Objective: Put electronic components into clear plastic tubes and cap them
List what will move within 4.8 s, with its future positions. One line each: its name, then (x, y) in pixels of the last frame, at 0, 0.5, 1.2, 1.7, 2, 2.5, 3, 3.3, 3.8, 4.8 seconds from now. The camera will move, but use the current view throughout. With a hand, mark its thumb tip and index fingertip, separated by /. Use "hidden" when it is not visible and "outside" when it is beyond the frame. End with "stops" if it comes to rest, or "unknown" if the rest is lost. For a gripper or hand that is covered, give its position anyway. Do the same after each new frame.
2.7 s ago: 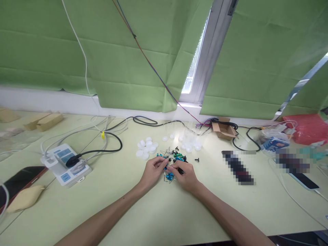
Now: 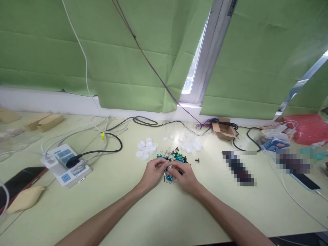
right hand: (171, 169)/(166, 167) (171, 170)/(169, 169) (170, 170)/(173, 177) (168, 172)/(165, 169) (170, 170)/(164, 171) (169, 170)/(166, 171) (168, 172)/(168, 172) (170, 168)/(171, 175) (171, 166)/(171, 174) (170, 170)/(168, 172)

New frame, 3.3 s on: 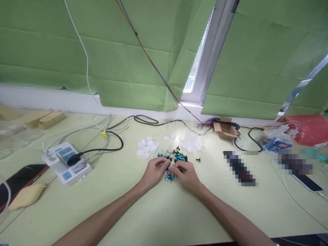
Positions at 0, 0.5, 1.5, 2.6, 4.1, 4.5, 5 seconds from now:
right hand: (171, 167)/(172, 175) (172, 165)/(172, 173) (171, 169)/(169, 171) (173, 168)/(165, 167) (173, 165)/(170, 168) (175, 164)/(172, 166) (175, 164)/(174, 170)

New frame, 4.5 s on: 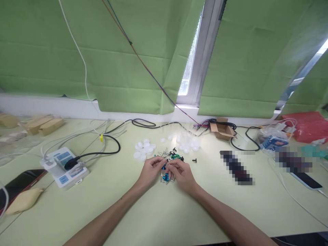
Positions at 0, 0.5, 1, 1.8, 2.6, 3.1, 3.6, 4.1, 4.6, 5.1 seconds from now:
right hand: (170, 165)/(167, 168) (170, 166)/(170, 172) (169, 168)/(163, 168) (165, 172)/(163, 169) (164, 172)/(166, 172) (164, 173)/(165, 172) (164, 174)/(165, 173) (164, 173)/(165, 173) (166, 171)/(168, 177) (169, 168)/(171, 179)

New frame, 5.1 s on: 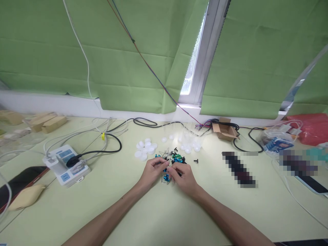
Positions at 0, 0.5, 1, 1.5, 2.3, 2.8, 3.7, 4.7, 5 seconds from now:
small blue circuit board with wire leads: (166, 169) (165, 169) (165, 168) (166, 168) (166, 168) (167, 166) (166, 165) (165, 165) (162, 163)
left hand: (170, 163)/(168, 167) (169, 162)/(169, 166) (169, 161)/(169, 166) (170, 161)/(169, 166) (169, 160)/(169, 166) (167, 161)/(170, 163) (168, 159)/(168, 164) (167, 158)/(168, 162) (166, 156)/(165, 160)
right hand: (170, 168)/(172, 179) (170, 168)/(164, 166) (170, 168)/(166, 170) (170, 168)/(169, 170) (171, 168)/(166, 168) (173, 166)/(170, 166) (174, 163)/(175, 169) (175, 162)/(174, 168) (175, 162)/(173, 165)

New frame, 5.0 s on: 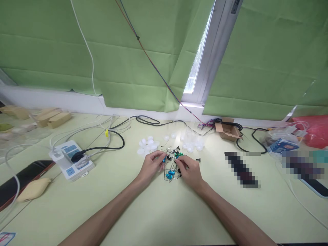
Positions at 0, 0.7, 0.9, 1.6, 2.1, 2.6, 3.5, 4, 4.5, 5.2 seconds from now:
left hand: (168, 154)/(168, 158) (166, 153)/(165, 158) (165, 152)/(164, 156) (160, 151)/(159, 154) (158, 151)/(158, 153) (156, 151)/(156, 151) (162, 155)/(163, 154) (163, 155)/(164, 155) (164, 156)/(165, 156) (167, 154)/(166, 158)
right hand: (177, 160)/(176, 163) (173, 165)/(173, 169) (173, 165)/(173, 170) (174, 165)/(174, 170) (174, 165)/(174, 170) (174, 164)/(174, 169) (172, 159)/(170, 155) (171, 160)/(171, 156) (173, 160)/(172, 155) (170, 167)/(165, 159)

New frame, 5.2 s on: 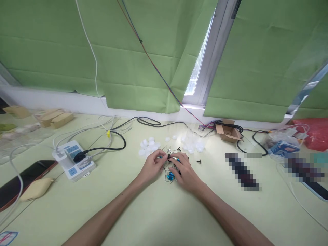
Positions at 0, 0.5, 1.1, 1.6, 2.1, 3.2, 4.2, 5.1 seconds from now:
left hand: (169, 155)/(167, 159) (170, 156)/(166, 162) (173, 159)/(169, 165) (175, 164)/(169, 169) (174, 160)/(171, 165) (162, 157)/(165, 154) (158, 156)/(163, 155) (160, 154)/(163, 155)
right hand: (171, 168)/(167, 160) (171, 168)/(166, 162) (173, 166)/(170, 160) (173, 168)/(170, 165) stops

